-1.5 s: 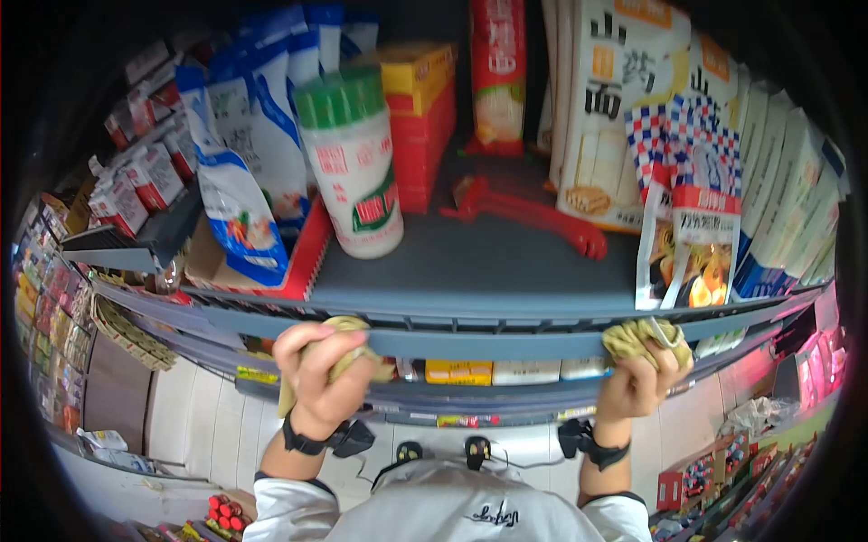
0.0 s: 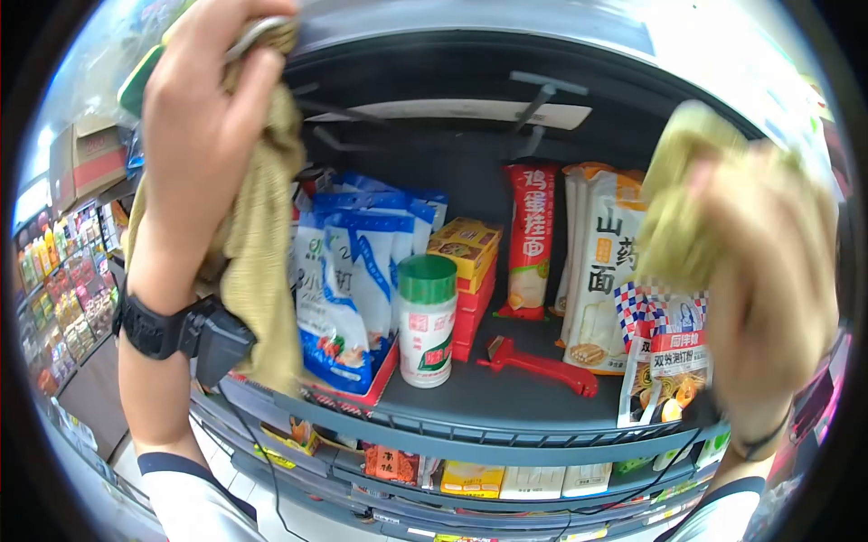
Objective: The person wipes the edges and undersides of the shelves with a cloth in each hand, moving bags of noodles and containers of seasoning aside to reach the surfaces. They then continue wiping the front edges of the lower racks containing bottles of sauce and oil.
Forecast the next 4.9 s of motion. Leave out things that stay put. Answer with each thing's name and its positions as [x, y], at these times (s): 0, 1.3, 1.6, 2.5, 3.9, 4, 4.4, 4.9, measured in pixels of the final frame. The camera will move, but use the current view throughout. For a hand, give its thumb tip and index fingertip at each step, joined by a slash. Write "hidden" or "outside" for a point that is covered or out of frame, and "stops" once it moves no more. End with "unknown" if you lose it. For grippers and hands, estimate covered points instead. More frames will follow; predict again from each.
olive-yellow cleaning cloth: [260, 224] [267, 208] [254, 230] [239, 216] [364, 274] [250, 276] [485, 287] [575, 198]
olive-yellow cleaning cloth: [681, 196] [626, 66] [687, 159] [634, 95] [798, 209] [820, 206] [743, 217] [796, 191]
left hand: [256, 41]/[292, 4] [329, 5]/outside [235, 41]/[233, 28] [333, 0]/outside [302, 1]/[272, 15] [246, 22]/[228, 34] outside [689, 25]/outside
right hand: [744, 230]/[715, 190] [699, 55]/outside [739, 102]/[700, 35] [701, 113]/[664, 6] [816, 204]/[810, 152] [828, 211]/[824, 167] [789, 166]/[773, 100] [814, 194]/[806, 142]

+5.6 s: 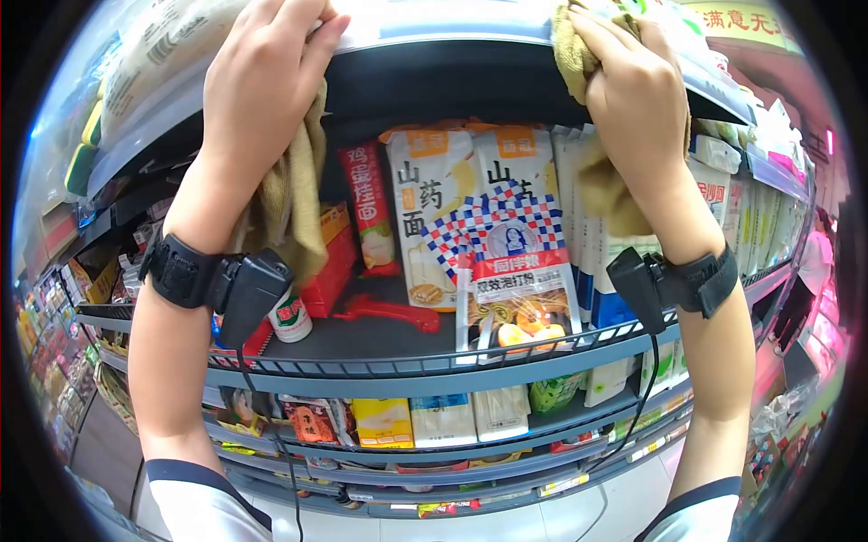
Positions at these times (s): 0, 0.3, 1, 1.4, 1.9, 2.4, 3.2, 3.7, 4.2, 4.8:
olive-yellow cleaning cloth: [298, 190] [289, 233] [474, 183] [655, 192] [574, 146] [583, 161] [576, 182] [567, 169] stops
olive-yellow cleaning cloth: [578, 68] [733, 133] [748, 130] [728, 130] [774, 158] [691, 118] [673, 112] [685, 117] [737, 144] [637, 110]
left hand: [346, 19]/[324, 17] [259, 30]/[240, 39] outside [687, 66]/[676, 55] [636, 29]/[603, 7] [644, 71]/[607, 21] [640, 76]/[604, 12] [622, 70]/[589, 9] [637, 72]/[594, 10] [643, 71]/[608, 10]
right hand: [610, 58]/[572, 13] [744, 118]/[734, 88] [758, 130]/[752, 110] [742, 117]/[735, 98] [787, 111]/[777, 102] [698, 28]/[686, 29] [673, 32]/[669, 39] [693, 46]/[688, 45] [733, 63]/[729, 72] [624, 2]/[613, 6]

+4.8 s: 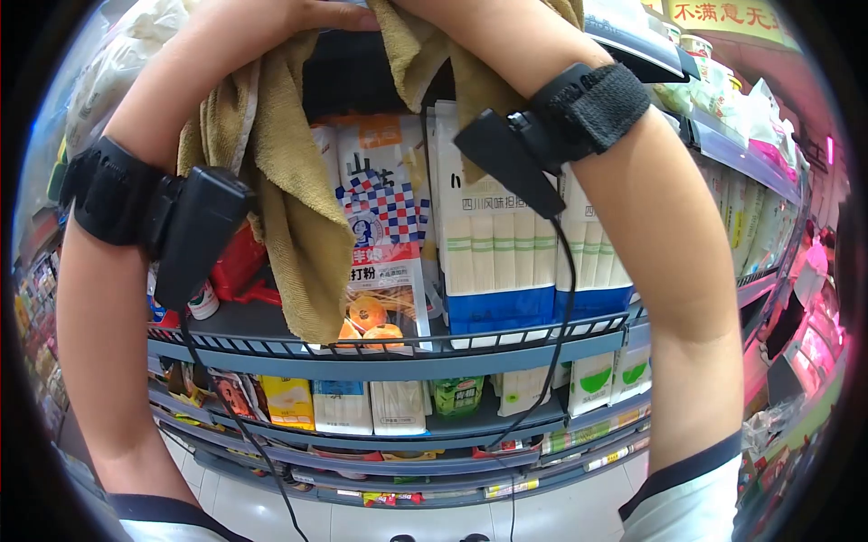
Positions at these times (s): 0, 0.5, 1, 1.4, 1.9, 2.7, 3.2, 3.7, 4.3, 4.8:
olive-yellow cleaning cloth: [285, 163] [294, 162] [167, 205] [120, 212] [119, 226] [130, 227] [129, 223] [132, 224] [117, 221] [125, 229]
olive-yellow cleaning cloth: [448, 68] [523, 59] [451, 72] [398, 66] [227, 112] [257, 105] [226, 118] [328, 90] [324, 89] [287, 95]
left hand: [380, 17]/outside [371, 25]/outside [177, 85]/[157, 50] [138, 118]/[126, 90] [136, 129]/[116, 100] [134, 127]/[130, 87] [133, 129]/[138, 85] [132, 133]/[135, 91] [134, 134]/[129, 93] [130, 135]/[126, 95]
right hand: outside outside outside outside [169, 44]/[180, 40] [182, 13]/[212, 9] [149, 53]/[184, 41] outside outside [208, 4]/outside

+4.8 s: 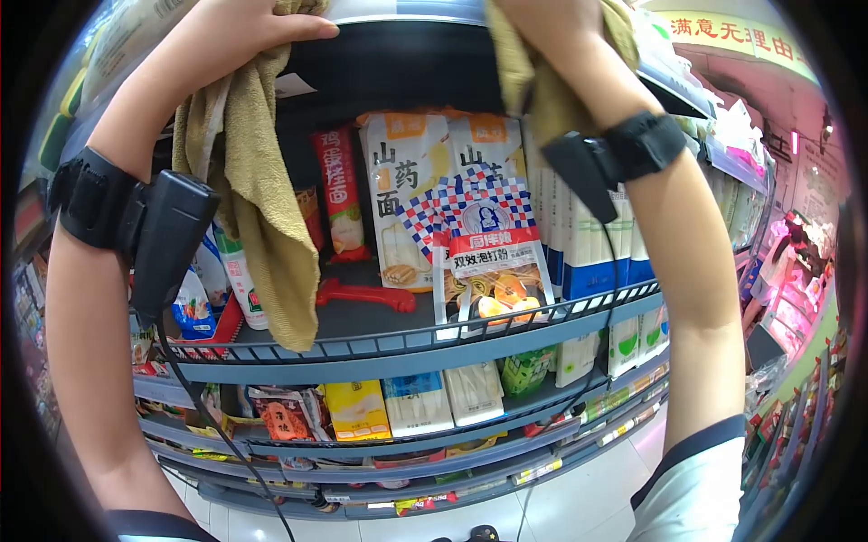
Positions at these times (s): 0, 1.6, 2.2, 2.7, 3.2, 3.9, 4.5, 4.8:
olive-yellow cleaning cloth: [258, 176] [223, 237] [165, 231] [181, 195] [172, 201] [93, 207] [72, 225] [57, 251]
olive-yellow cleaning cloth: [536, 84] [421, 83] [283, 110] [249, 105] [250, 101] [255, 108] [254, 98] [236, 138]
left hand: [337, 33]/outside [198, 39]/[201, 41] [153, 47]/[150, 29] [169, 32]/[170, 29] [160, 35]/[160, 45] [85, 104]/[91, 87] [65, 133]/[69, 120] [47, 171]/[43, 166]
right hand: outside outside outside outside outside outside outside [194, 1]/outside

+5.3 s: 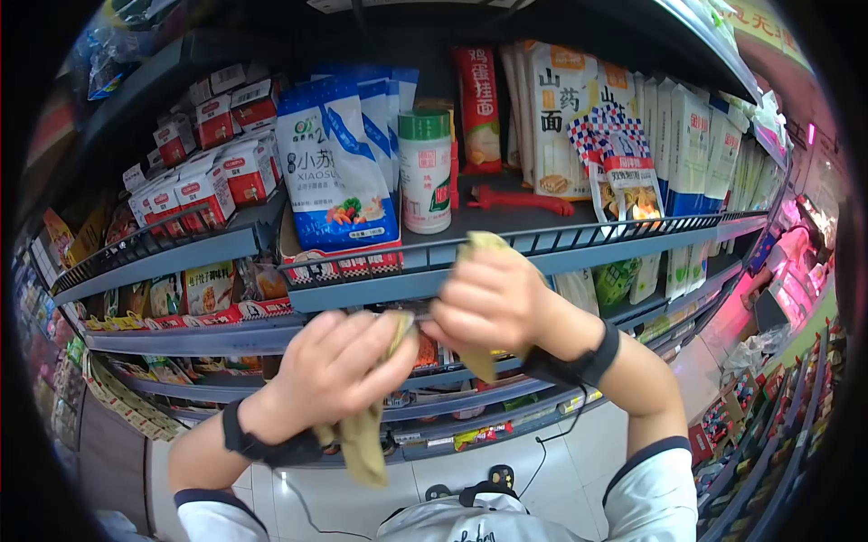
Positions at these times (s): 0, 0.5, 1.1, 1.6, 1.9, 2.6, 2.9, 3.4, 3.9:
olive-yellow cleaning cloth: [364, 420] [372, 317] [417, 246] [450, 271] [539, 268] [575, 261] [575, 255] [668, 243] [697, 243]
olive-yellow cleaning cloth: [481, 305] [420, 251] [487, 254] [583, 238] [584, 231] [606, 232] [665, 220] [685, 218] [695, 212]
left hand: [385, 360]/[406, 343] [385, 267]/[385, 236] [427, 262]/[434, 239] [444, 249]/[449, 228] [523, 231]/[533, 210] [561, 235]/[569, 223] [561, 237]/[568, 222] [651, 225]/[657, 216] [682, 216]/[686, 208]
right hand: [432, 314]/[452, 312] [430, 270]/[434, 226] [503, 251]/[490, 226] [594, 234]/[593, 217] [556, 237]/[554, 221] [615, 231]/[616, 216] [668, 225]/[673, 215] [690, 226]/[692, 220] [694, 221]/[696, 209]

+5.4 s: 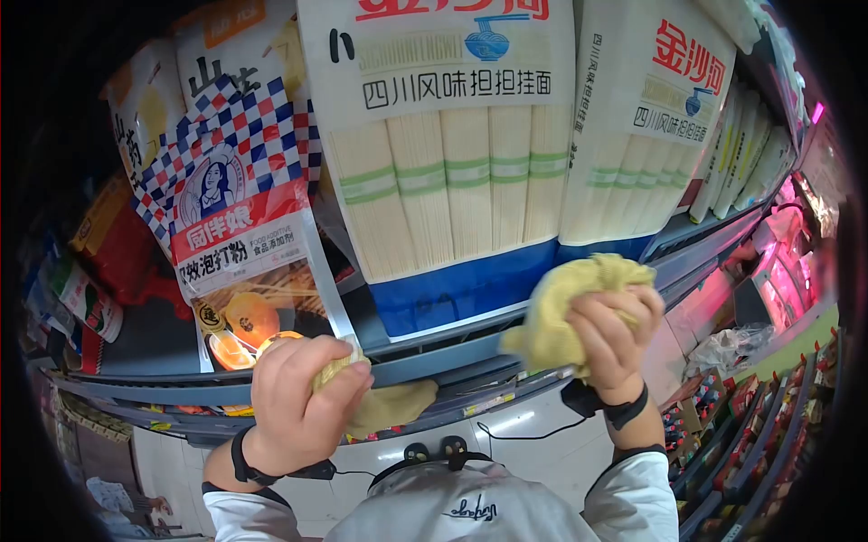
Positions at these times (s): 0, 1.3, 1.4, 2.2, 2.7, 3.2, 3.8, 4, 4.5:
olive-yellow cleaning cloth: [377, 400] [538, 360] [511, 362] [409, 439] [340, 427] [305, 425] [217, 429] [196, 422] [208, 417]
olive-yellow cleaning cloth: [567, 305] [660, 279] [692, 270] [608, 307] [569, 336] [548, 351] [660, 379] [556, 348] [480, 365]
left hand: [361, 381]/[362, 362] [495, 327]/[523, 317] [477, 336]/[500, 330] [442, 364]/[453, 364] [306, 394]/[304, 395] [273, 405]/[275, 411] [160, 408]/[153, 402] [162, 402]/[154, 396] [161, 397]/[154, 394]
right hand: [570, 330]/[576, 314] [662, 293]/[667, 282] [690, 281]/[702, 271] [587, 320]/[592, 306] [527, 349]/[526, 338] [567, 333]/[570, 329] [682, 363]/[697, 354] [572, 338]/[576, 329] [491, 353]/[496, 364]

